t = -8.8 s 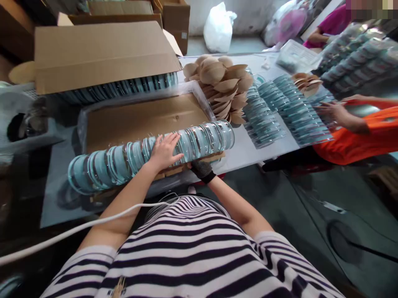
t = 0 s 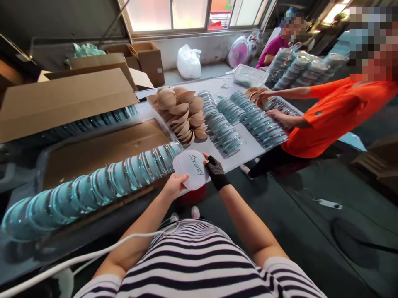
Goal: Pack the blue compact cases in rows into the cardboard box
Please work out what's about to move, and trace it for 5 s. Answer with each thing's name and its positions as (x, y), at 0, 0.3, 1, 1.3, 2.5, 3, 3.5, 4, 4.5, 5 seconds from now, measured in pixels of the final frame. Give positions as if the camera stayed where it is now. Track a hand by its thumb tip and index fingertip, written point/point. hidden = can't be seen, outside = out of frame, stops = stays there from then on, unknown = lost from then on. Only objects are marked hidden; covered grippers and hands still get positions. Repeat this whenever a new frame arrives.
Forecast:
stack of white oval beauty cards: (190, 170) (174, 168) (164, 131) (165, 133) (164, 133) (164, 131) (166, 140) (146, 132) (151, 137) (152, 137)
white oval beauty card: hidden (183, 162) (181, 153) (182, 153) (179, 161) hidden hidden hidden hidden hidden
white oval beauty card: hidden hidden hidden hidden hidden hidden (178, 138) (179, 180) (174, 159) (169, 158)
left hand: (190, 175)/(190, 170) (184, 173)/(182, 170) (167, 138)/(162, 131) stops
right hand: (202, 160)/(200, 154) (195, 171)/(192, 161) (184, 160)/(186, 158) (187, 157)/(188, 157) (181, 163)/(178, 165) (172, 137)/(172, 132) (184, 147)/(184, 145) (185, 182)/(187, 178) (180, 168)/(181, 165) (172, 164)/(176, 162)

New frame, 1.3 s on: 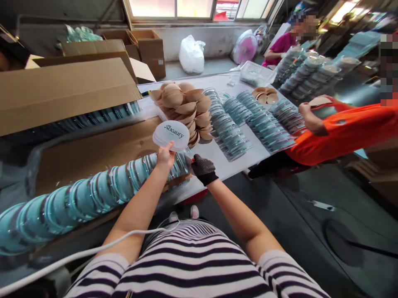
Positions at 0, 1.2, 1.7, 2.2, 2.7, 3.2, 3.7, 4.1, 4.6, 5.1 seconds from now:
stack of white oval beauty cards: (171, 136) (170, 136) (172, 134) (173, 145) (151, 135) (156, 139) (157, 140) (159, 140) (161, 139) (163, 141)
white oval beauty card: (188, 157) (185, 167) hidden hidden hidden hidden hidden hidden hidden hidden
white oval beauty card: hidden hidden hidden (185, 142) (186, 187) (180, 164) (175, 163) (178, 166) hidden hidden
right hand: (194, 162)/(195, 162) (187, 169)/(184, 171) (180, 142)/(179, 135) (193, 152)/(191, 150) (192, 191)/(194, 185) (187, 175)/(188, 171) (178, 170)/(182, 167) (179, 167)/(180, 167) (174, 166)/(173, 167) (172, 169)/(177, 170)

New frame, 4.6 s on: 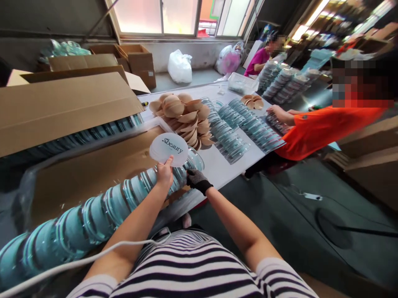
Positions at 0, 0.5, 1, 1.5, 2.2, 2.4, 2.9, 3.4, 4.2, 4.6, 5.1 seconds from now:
stack of white oval beauty cards: (169, 149) (172, 151) (163, 149) (160, 151) (149, 152) (150, 154) (150, 154) (153, 153) (132, 156) stops
white oval beauty card: hidden hidden (172, 149) (173, 163) (174, 180) (176, 178) (171, 179) hidden hidden hidden hidden
left hand: (171, 156)/(166, 150) (177, 158)/(173, 154) (172, 164)/(171, 165) (161, 161)/(156, 155) (151, 159)/(146, 153) (152, 159)/(147, 153) (154, 159)/(148, 153) (157, 159)/(152, 154) (137, 160)/(130, 156) (138, 160)/(132, 156) (139, 160)/(134, 157)
right hand: (183, 174)/(182, 176) (182, 178)/(187, 179) (177, 162)/(185, 143) unknown

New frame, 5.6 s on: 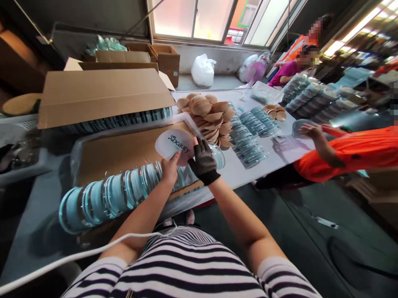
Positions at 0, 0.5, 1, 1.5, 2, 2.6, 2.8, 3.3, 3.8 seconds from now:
stack of white oval beauty cards: (175, 146) (159, 144) (162, 143) (162, 144) (163, 143) (148, 153) (145, 149) (141, 149) (142, 152)
white oval beauty card: hidden (192, 191) (173, 176) (168, 174) hidden hidden hidden hidden hidden
white oval beauty card: hidden hidden hidden hidden hidden (185, 151) (168, 203) (154, 184) (161, 180)
right hand: (189, 153)/(192, 139) (201, 189)/(201, 184) (177, 182)/(179, 182) (168, 184)/(169, 184) (172, 168)/(172, 171) (196, 166)/(197, 161) (176, 204)/(177, 197) (162, 198)/(161, 191) (164, 184)/(165, 184)

